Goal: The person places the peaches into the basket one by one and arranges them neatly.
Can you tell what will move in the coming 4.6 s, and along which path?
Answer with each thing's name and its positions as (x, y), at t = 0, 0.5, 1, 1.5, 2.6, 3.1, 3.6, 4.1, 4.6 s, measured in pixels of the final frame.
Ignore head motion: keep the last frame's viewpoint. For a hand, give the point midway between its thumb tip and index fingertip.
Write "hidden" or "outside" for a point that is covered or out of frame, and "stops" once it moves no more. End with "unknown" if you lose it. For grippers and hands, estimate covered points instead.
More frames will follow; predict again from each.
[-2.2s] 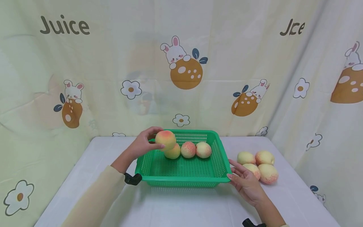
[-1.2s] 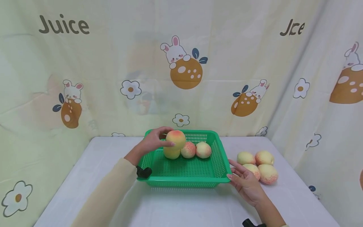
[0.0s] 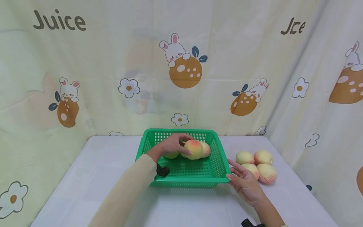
yellow peach with red top: (193, 149) (198, 153) (200, 157) (201, 161) (204, 165) stops
left hand: (199, 146) (203, 150) (205, 154) (204, 157) (199, 151) (194, 147) (185, 146) (177, 148) (162, 152)

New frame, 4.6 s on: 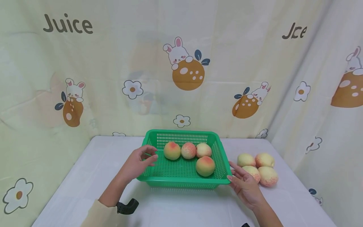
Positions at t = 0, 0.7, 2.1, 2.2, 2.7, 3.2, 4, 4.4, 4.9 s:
left hand: (164, 153) (143, 153) (146, 160) stops
right hand: (232, 167) (232, 166) (240, 166) (242, 166) (254, 165) (269, 165) (277, 167) (277, 167) (270, 171)

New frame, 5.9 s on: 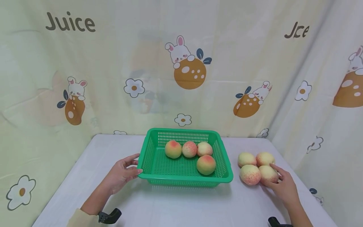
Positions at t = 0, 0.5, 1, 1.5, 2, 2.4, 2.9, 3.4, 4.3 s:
pale peach with pink blush: (268, 175) (270, 176) (270, 176) (272, 175) (269, 172) (264, 167) (254, 162) (242, 156) (219, 154)
right hand: (269, 169) (271, 170) (272, 170) (273, 170) (271, 167) (266, 162) (256, 156) (245, 151) (223, 150)

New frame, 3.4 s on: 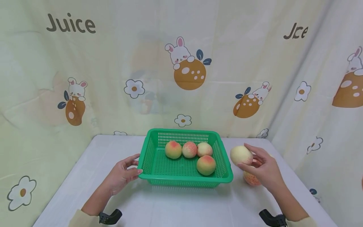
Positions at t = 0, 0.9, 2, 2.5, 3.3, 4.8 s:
pale peach with pink blush: (242, 156) (219, 154) (198, 145) (189, 143) (173, 143) (161, 151)
right hand: (245, 152) (223, 150) (203, 142) (194, 140) (179, 141) (167, 149)

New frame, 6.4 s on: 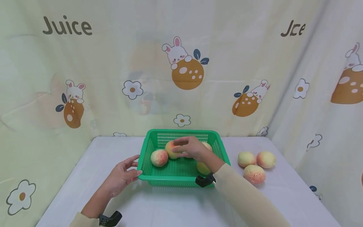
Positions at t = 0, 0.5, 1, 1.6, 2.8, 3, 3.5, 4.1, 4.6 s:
right hand: (179, 145) (188, 144) (198, 143) (209, 144) (248, 153) (254, 155) (262, 161) (256, 168) (257, 169)

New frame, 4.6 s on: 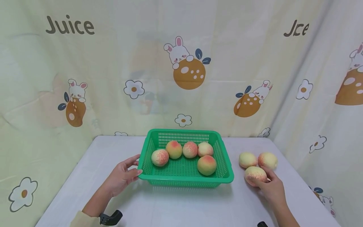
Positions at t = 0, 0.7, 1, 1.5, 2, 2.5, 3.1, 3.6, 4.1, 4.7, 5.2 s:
pale peach with red speckles: (255, 176) (256, 175) (255, 174) (252, 171) (249, 167) (244, 162) (229, 159) (219, 157) (210, 157) (199, 156) (189, 156)
right hand: (258, 170) (259, 169) (258, 168) (257, 165) (254, 161) (250, 156) (237, 153) (227, 151) (218, 149) (206, 150) (197, 151)

